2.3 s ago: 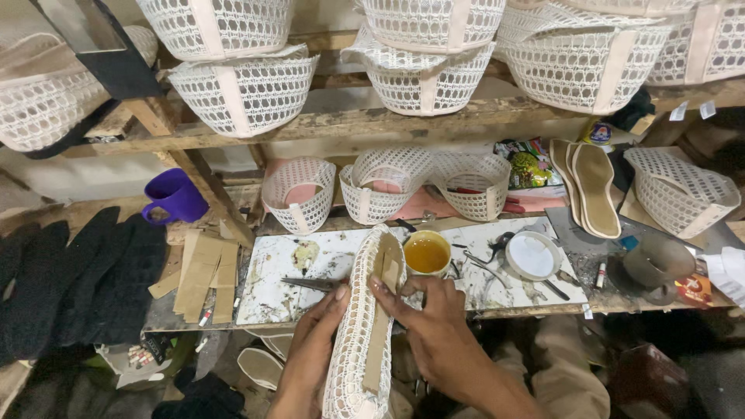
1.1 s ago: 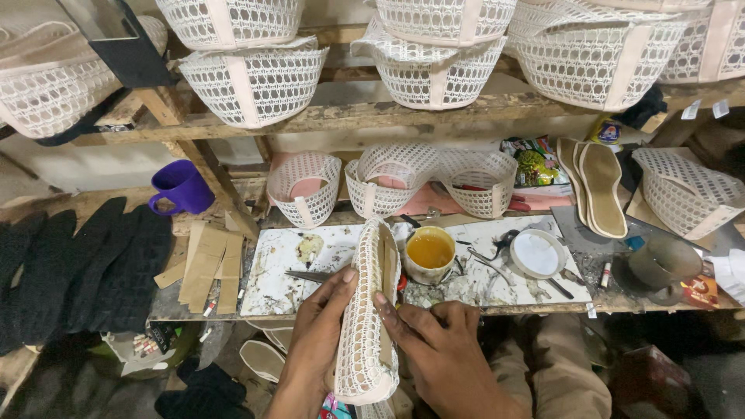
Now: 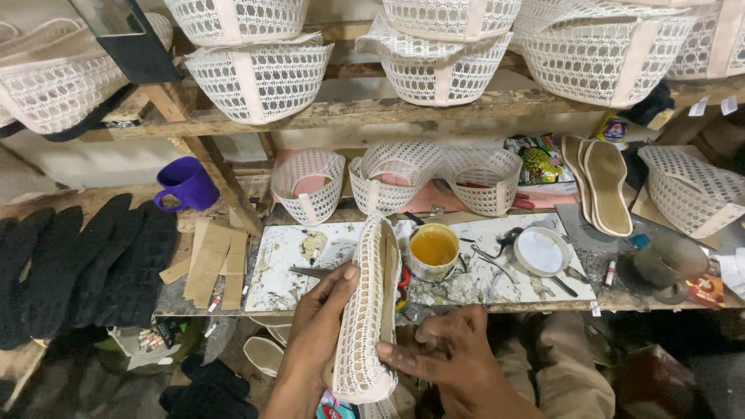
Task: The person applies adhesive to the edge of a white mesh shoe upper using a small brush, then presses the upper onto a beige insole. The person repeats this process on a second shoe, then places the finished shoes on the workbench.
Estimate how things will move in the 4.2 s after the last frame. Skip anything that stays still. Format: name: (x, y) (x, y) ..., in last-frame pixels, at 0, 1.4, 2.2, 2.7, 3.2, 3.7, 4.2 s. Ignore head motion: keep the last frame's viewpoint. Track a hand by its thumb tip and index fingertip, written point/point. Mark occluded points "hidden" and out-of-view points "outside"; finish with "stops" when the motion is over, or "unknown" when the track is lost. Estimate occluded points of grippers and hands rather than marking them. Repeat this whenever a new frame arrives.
left hand: (352, 274)/(362, 268) (341, 283)/(364, 287) (342, 274)/(366, 278) (352, 270)/(370, 271) (352, 267)/(370, 269) (352, 268)/(370, 270) (347, 266)/(364, 266)
right hand: (413, 368)/(387, 351) (434, 292)/(417, 251) (427, 286)/(406, 283) (426, 326)/(393, 277) (413, 346)/(380, 312) (441, 343)/(393, 309) (426, 360)/(380, 338)

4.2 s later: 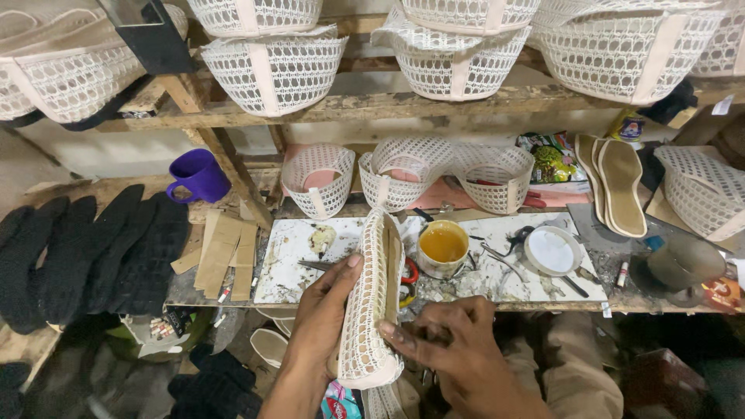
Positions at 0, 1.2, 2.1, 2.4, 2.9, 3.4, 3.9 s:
white mesh shoe on a last: (374, 299) (373, 301) (369, 301) (369, 301) (374, 313) (378, 326) (363, 339)
left hand: (355, 261)/(371, 261) (356, 262)/(373, 265) (349, 265)/(368, 269) (350, 265)/(366, 268) (357, 280)/(371, 265) (364, 285)/(383, 289) (359, 288)/(390, 299)
right hand: (432, 357)/(387, 333) (426, 351)/(384, 339) (416, 386)/(398, 362) (407, 368)/(384, 358) (427, 330)/(387, 304) (415, 333)/(371, 332) (394, 384)/(391, 314)

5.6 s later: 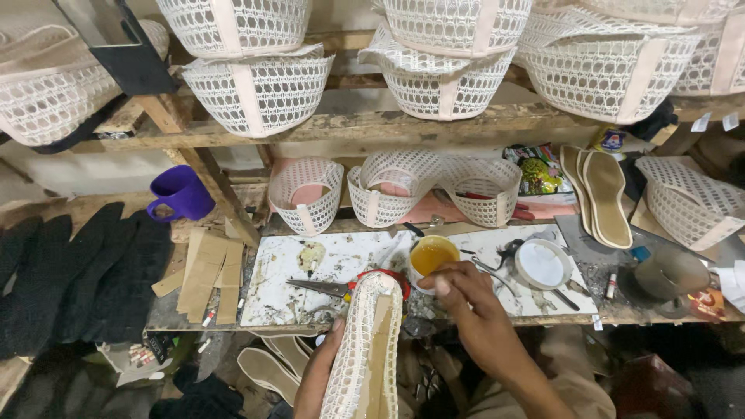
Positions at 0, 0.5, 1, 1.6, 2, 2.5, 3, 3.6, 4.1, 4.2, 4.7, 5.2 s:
white mesh shoe on a last: (367, 361) (369, 361) (368, 362) (366, 361) (365, 357) (365, 359) (362, 361) (353, 369) (362, 376) stops
left hand: (338, 321)/(373, 314) (345, 325)/(364, 311) (356, 331)/(351, 311) (351, 329)/(352, 310) (355, 321)/(350, 309) (354, 328)/(352, 313) (348, 324)/(346, 317) (330, 330)/(369, 320) (344, 340)/(376, 327) (341, 338)/(372, 325) (344, 345)/(373, 327) (345, 337)/(378, 327)
right hand: (439, 288)/(425, 284) (426, 357)/(406, 298) (425, 351)/(406, 293) (430, 344)/(402, 294) (433, 336)/(401, 295) (442, 337)/(406, 303) (438, 338)/(402, 313) (427, 360)/(390, 339) (441, 342)/(403, 328) (442, 344)/(402, 336) (439, 347)/(420, 312) (443, 353)/(392, 336)

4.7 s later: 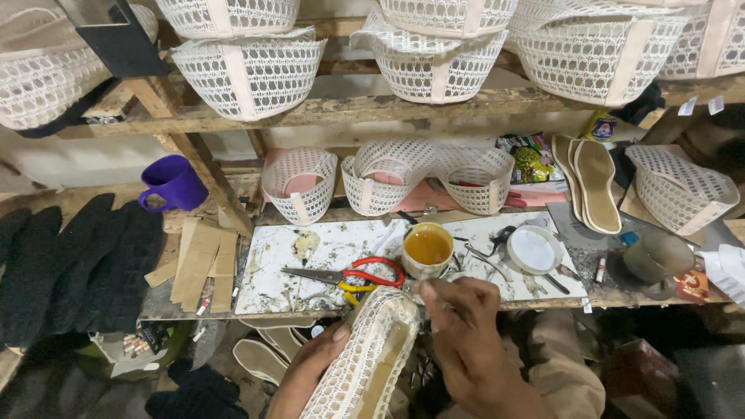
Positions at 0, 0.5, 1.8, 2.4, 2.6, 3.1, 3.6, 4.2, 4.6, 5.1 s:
white mesh shoe on a last: (361, 368) (355, 366) (354, 347) (356, 344) (354, 345) (356, 343) (353, 342) (350, 341) (350, 348) (341, 345)
left hand: (340, 333)/(368, 315) (341, 325)/(374, 315) (329, 336)/(331, 299) (335, 338)/(329, 294) (333, 346)/(330, 293) (333, 345)/(330, 291) (334, 340)/(330, 286) (327, 335)/(326, 295) (321, 337)/(339, 301) (305, 338)/(340, 323)
right hand: (433, 332)/(414, 296) (437, 338)/(387, 322) (422, 307)/(408, 273) (421, 339)/(390, 293) (432, 327)/(398, 285) (422, 332)/(391, 291) (424, 350)/(390, 310) (427, 350)/(381, 331) (412, 345)/(371, 330) (386, 376)/(352, 361)

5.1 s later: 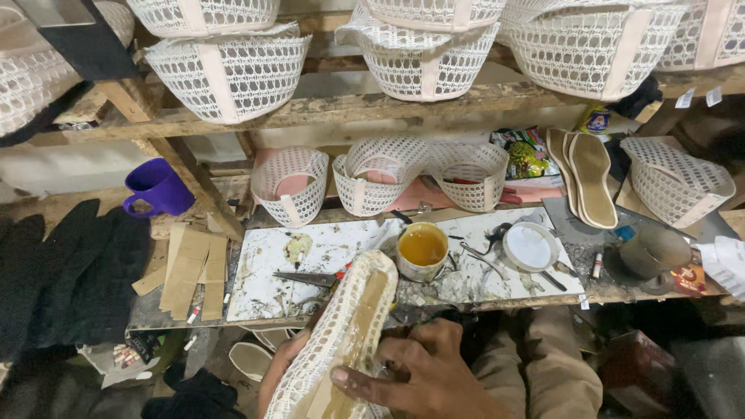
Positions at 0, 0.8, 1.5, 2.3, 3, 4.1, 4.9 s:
white mesh shoe on a last: (338, 347) (343, 341) (354, 335) (351, 327) (348, 324) (346, 324) (350, 333)
left hand: (301, 341)/(337, 325) (314, 319)/(335, 291) (327, 322)/(331, 287) (328, 312)/(322, 276) (323, 310)/(319, 271) (322, 317)/(316, 272) (325, 308)/(333, 280)
right hand: (384, 379)/(348, 366) (434, 256)/(433, 267) (423, 311)/(395, 265) (403, 347)/(379, 307) (418, 336)/(390, 300) (373, 403)/(347, 383) (355, 408)/(336, 390)

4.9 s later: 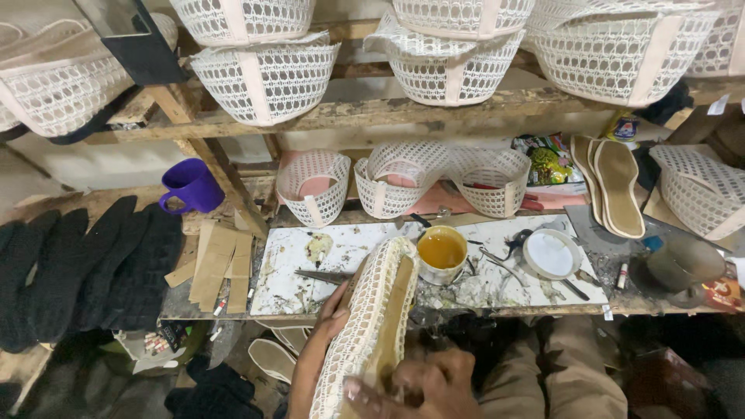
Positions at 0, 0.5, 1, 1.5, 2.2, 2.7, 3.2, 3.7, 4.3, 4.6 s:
white mesh shoe on a last: (367, 334) (357, 333) (337, 331) (355, 334) (365, 318) (365, 318) (369, 320) (368, 324) (370, 333) (353, 333)
left hand: (343, 308)/(350, 281) (348, 332)/(328, 283) (296, 320)/(339, 304) (326, 314)/(335, 293) (337, 302)/(329, 275) (343, 305)/(330, 273) (346, 299)/(332, 272) (346, 298)/(332, 270) (346, 300)/(341, 281) (318, 309)/(327, 298)
right hand: (370, 407)/(352, 388) (420, 329)/(405, 286) (430, 297)/(421, 255) (449, 248)/(460, 245) (411, 348)/(386, 324) (416, 368)/(382, 340) (428, 357)/(381, 339) (409, 400)/(382, 387) (401, 398)/(369, 386) (427, 275)/(435, 243)

